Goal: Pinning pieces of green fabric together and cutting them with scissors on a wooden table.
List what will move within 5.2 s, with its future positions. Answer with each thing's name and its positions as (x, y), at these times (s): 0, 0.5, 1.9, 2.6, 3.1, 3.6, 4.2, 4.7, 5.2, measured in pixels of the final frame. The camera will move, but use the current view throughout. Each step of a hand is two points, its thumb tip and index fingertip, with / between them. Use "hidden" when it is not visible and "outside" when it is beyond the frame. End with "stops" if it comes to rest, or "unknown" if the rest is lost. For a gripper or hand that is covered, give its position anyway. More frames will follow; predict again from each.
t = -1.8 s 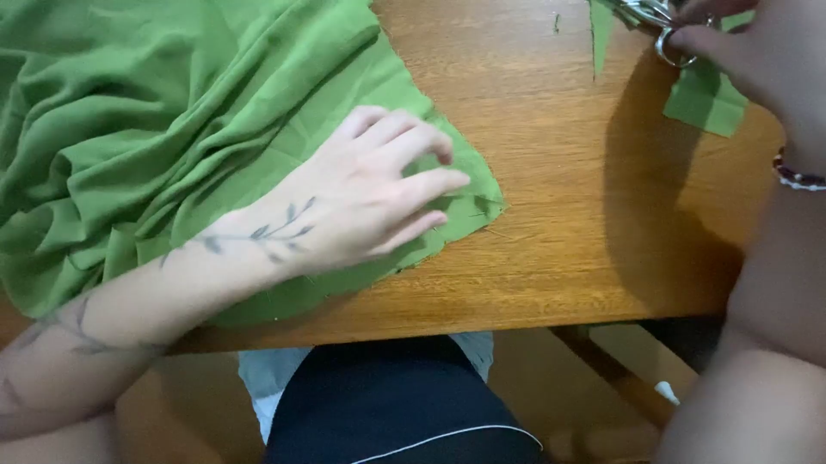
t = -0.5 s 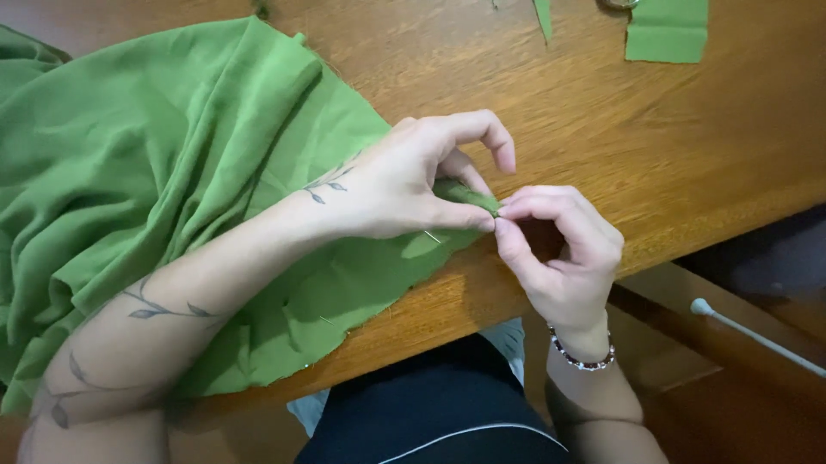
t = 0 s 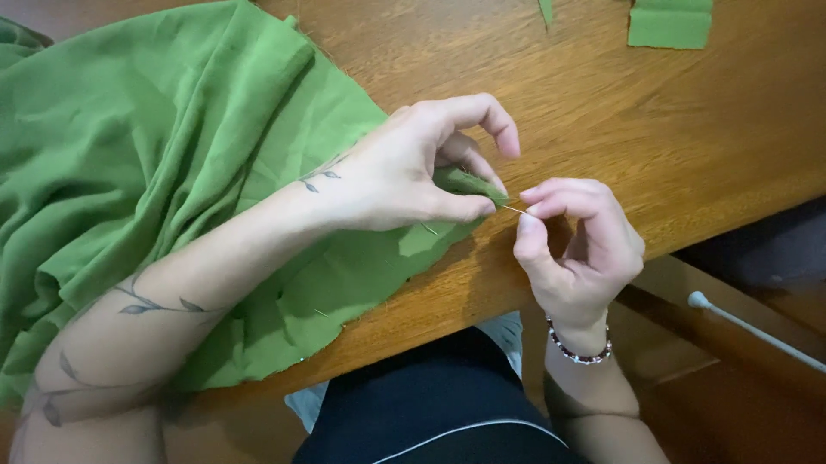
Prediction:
large green fabric with pinned curved edge: (181, 165) (185, 165) (196, 178) (194, 181) (200, 185) (201, 187) (176, 182) (173, 192) (176, 191)
thin metal sewing pin: (515, 209) (521, 217) (545, 178) (545, 178) (545, 178) (545, 178) (509, 206) (482, 227) (483, 225)
left hand: (488, 210)/(506, 161) (487, 219)/(512, 158) (476, 216)/(519, 158) (477, 209)/(518, 161) (502, 256)/(524, 178) (508, 226)/(518, 183) (495, 208)/(503, 179) (472, 212)/(494, 192) (486, 213)/(499, 200)
right hand: (530, 208)/(536, 216) (541, 217)/(543, 225) (491, 223)/(527, 185) (503, 229)/(544, 184) (519, 204)/(564, 202) (589, 171)/(609, 163) (540, 201)/(542, 213) (495, 223)/(514, 235) (496, 222)/(550, 229)

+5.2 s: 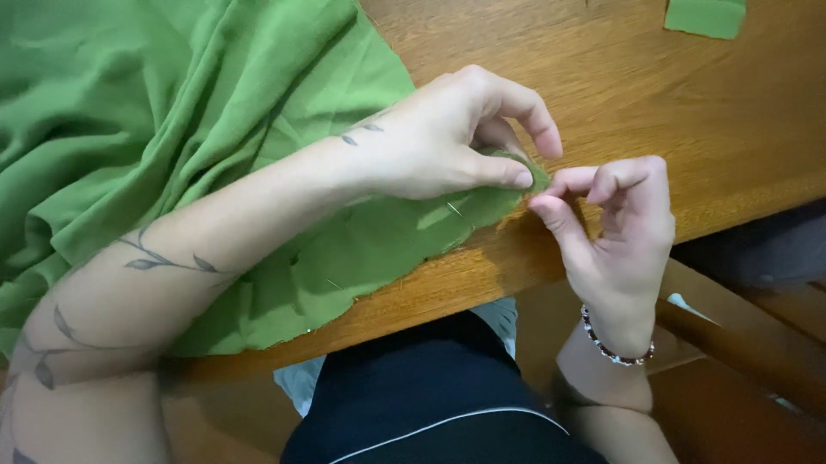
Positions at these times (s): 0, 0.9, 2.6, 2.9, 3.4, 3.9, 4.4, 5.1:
large green fabric with pinned curved edge: (219, 126) (237, 129) (187, 356) (187, 356) (253, 323) (255, 259) (230, 295) (251, 327)
left hand: (535, 180)/(551, 167) (539, 192)/(564, 149) outside outside (79, 128)/(58, 111) unknown
right hand: (538, 193)/(599, 200) (532, 199)/(602, 196) (757, 275)/(794, 289) (640, 259)/(667, 215) (603, 143)/(608, 157) outside (692, 167)/(709, 69) outside

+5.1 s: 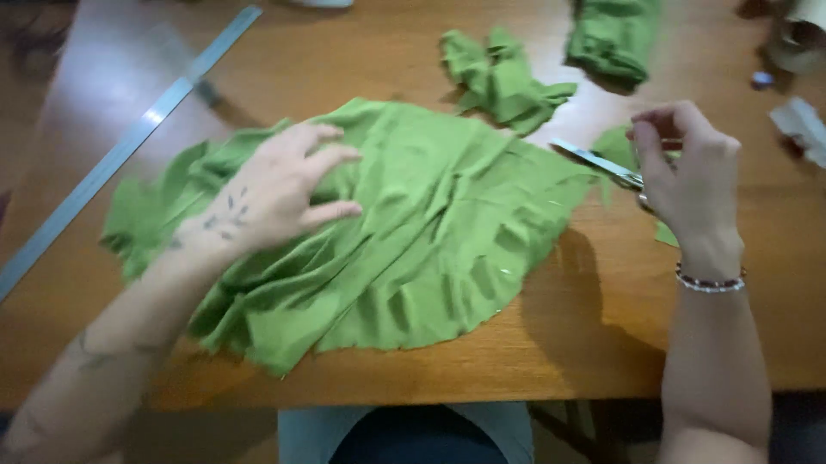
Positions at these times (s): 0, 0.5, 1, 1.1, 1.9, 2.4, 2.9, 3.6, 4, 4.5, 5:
large green fabric with pinned curved edge: (355, 238) (356, 218) stops
silver scissors: (617, 170) (615, 153) (665, 123) stops
small curved green fabric scrap: (622, 146) (644, 133) (684, 130) (684, 128) (678, 119) stops
left hand: (360, 213)/(361, 159) (410, 252)/(414, 171) (403, 258)/(411, 175) (402, 257)/(410, 175) (405, 264)/(412, 177) stops
right hand: (641, 124)/(636, 126) (614, 168)/(614, 152) (666, 136)/(668, 126) (666, 128)/(671, 122) (651, 126)/(676, 111) stops

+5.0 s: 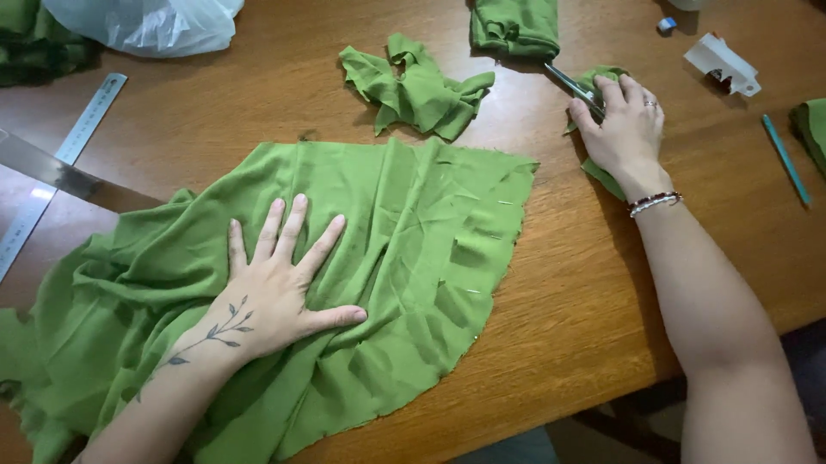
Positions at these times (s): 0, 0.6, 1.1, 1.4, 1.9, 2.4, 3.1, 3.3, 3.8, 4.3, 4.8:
silver scissors: (583, 95) (583, 95) (583, 95) (583, 95) (583, 95) (583, 95) (588, 97) (583, 94) (607, 113) stops
long green fabric strip: (813, 135) (813, 135) (813, 135) (813, 135) (813, 135) (813, 135) (813, 135) (813, 135) (813, 135) outside outside
right hand: (576, 100)/(596, 79) (576, 100)/(596, 79) (575, 101)/(596, 79) (576, 100)/(596, 79) (576, 101)/(596, 80) (576, 101)/(597, 76) (601, 109)/(598, 102) (581, 110)/(581, 110) (813, 106)/outside outside outside

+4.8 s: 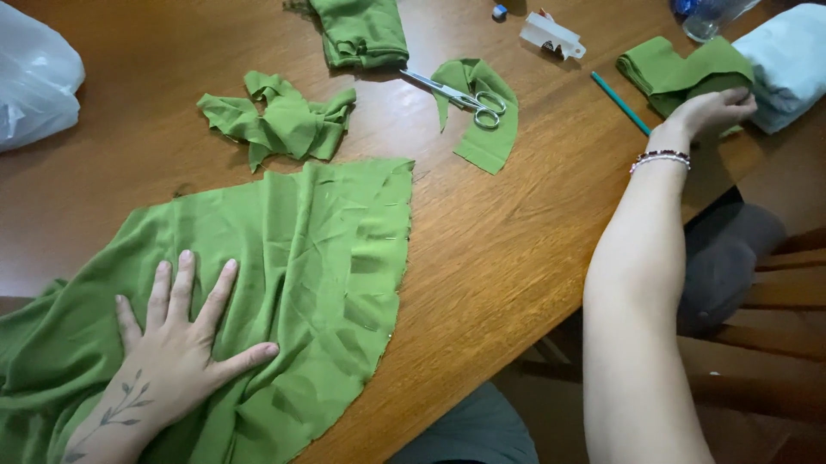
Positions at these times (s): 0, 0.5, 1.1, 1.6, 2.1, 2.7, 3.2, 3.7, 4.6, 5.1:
long green fabric strip: (697, 72) hidden (307, 220) (288, 246) (282, 240) (271, 246) (303, 246) (281, 230) (124, 239) (311, 270)
left hand: (272, 347)/(232, 260) (271, 349)/(242, 270) (169, 300)/(174, 225) (1, 266)/(60, 230) (267, 324)/(275, 278) (288, 301)/(307, 273) (230, 279)/(232, 284) (57, 271)/(68, 262) outside (269, 322)/(255, 250)
right hand: (750, 95)/(749, 88) (660, 19)/outside (366, 140)/(354, 147) (351, 209)/(349, 211) (346, 234)/(329, 209) (299, 293)/(277, 245) (373, 197)/(360, 177) (390, 139)/(388, 117) (369, 160)/(348, 147) (299, 317)/(281, 300)

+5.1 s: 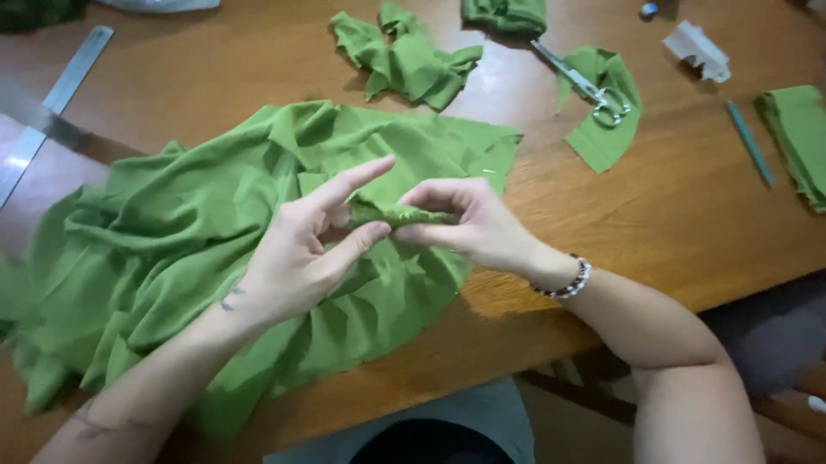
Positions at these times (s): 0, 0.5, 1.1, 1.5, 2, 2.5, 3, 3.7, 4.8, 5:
long green fabric strip: (394, 206) (387, 175) (378, 195) (384, 210) (389, 202) (385, 208) (397, 217) (399, 219) (390, 230) (389, 232)
left hand: (384, 229)/(392, 158) (319, 199)/(345, 183) (398, 281)/(384, 162) (394, 239)/(390, 228) (369, 207)/(385, 207) (390, 233)/(392, 180) (410, 260)/(414, 215) (399, 257)/(400, 261) (396, 237)/(399, 196) (400, 245)/(399, 200)
right hand: (400, 237)/(388, 216) (466, 141)/(443, 151) (429, 232)/(421, 241) (425, 228)/(426, 198) (428, 211)/(423, 187) (413, 252)/(403, 165) (416, 227)/(417, 220) (446, 181)/(451, 168) (418, 234)/(408, 172) (411, 255)/(396, 193)

